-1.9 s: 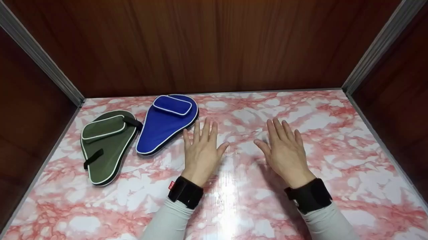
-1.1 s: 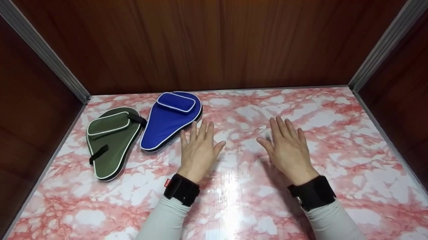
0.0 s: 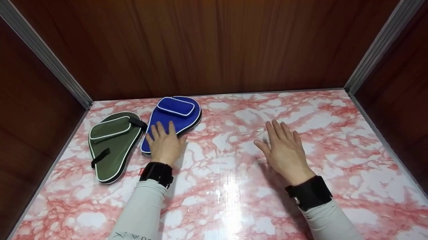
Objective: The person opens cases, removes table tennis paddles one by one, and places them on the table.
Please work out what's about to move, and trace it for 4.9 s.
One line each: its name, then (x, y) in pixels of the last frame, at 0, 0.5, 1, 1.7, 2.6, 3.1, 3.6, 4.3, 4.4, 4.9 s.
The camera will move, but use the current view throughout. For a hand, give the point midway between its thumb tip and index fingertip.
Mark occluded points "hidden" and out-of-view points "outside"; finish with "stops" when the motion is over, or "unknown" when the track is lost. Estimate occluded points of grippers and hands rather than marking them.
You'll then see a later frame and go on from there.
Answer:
blue paddle case: (171, 123) (171, 123) (181, 124) (203, 127) (227, 137) (234, 146) (245, 159) stops
left hand: (181, 126) (180, 125) (190, 129) (209, 135) (225, 145) (229, 151) (237, 159) (235, 149) (235, 147) (253, 152)

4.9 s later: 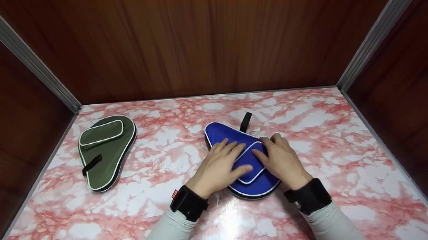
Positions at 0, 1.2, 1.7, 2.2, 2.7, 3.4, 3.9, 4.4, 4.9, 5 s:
blue paddle case: (242, 159) (236, 153) (235, 153) (234, 152) stops
right hand: (260, 143) (278, 165) (277, 160) (275, 161) (274, 161) (271, 167) (270, 172) (269, 177) (273, 171) (275, 169)

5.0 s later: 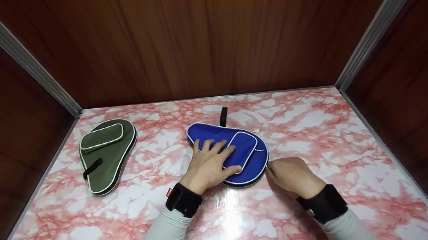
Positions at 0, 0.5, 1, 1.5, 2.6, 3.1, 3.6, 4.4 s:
left hand: (241, 155) (242, 169) (243, 168) unknown
right hand: (274, 169) (278, 162) (276, 163) (275, 172) (275, 171) (275, 162) (274, 166) (265, 174)

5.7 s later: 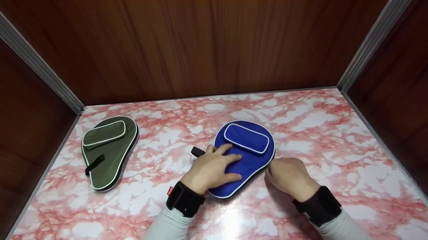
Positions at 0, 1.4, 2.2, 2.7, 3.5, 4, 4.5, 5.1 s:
blue paddle case: (239, 156) (235, 153) (234, 153) (234, 153) (232, 148) stops
left hand: (245, 164) (253, 169) (253, 169) (253, 169) (251, 161) stops
right hand: (275, 168) (267, 156) (266, 165) (268, 173) (272, 167) (275, 176) (273, 186) (259, 196)

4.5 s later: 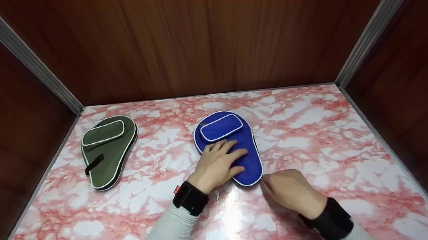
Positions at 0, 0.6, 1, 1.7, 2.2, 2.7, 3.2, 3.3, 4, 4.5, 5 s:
left hand: (249, 157) (249, 157) (249, 156) (248, 157) (247, 156) (243, 157) (245, 153) (248, 153) (241, 144) (242, 147) (239, 144)
right hand: (271, 182) (257, 192) (250, 195) (240, 191) (252, 186) (268, 163) (267, 146) (267, 146) (268, 142) stops

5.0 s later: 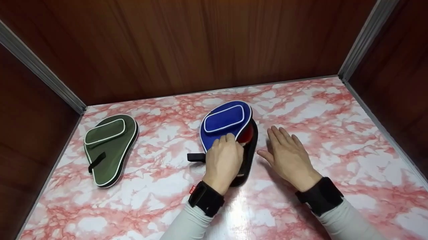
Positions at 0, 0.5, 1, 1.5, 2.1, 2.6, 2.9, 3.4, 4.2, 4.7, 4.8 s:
blue paddle case: (227, 141) (226, 142) (225, 143) (220, 142) stops
red table tennis paddle: (245, 136) (245, 136) (245, 136) (245, 136) (245, 136) (217, 132) (221, 130) (223, 127) (245, 112) (282, 101) (287, 101)
left hand: (237, 140) (223, 145) (205, 149) (188, 150) (186, 152) (186, 151) (187, 151) stops
right hand: (267, 138) (267, 138) (267, 139) (264, 140) (239, 152) (233, 161) (241, 154) (248, 147) (271, 128) (306, 119) (310, 119)

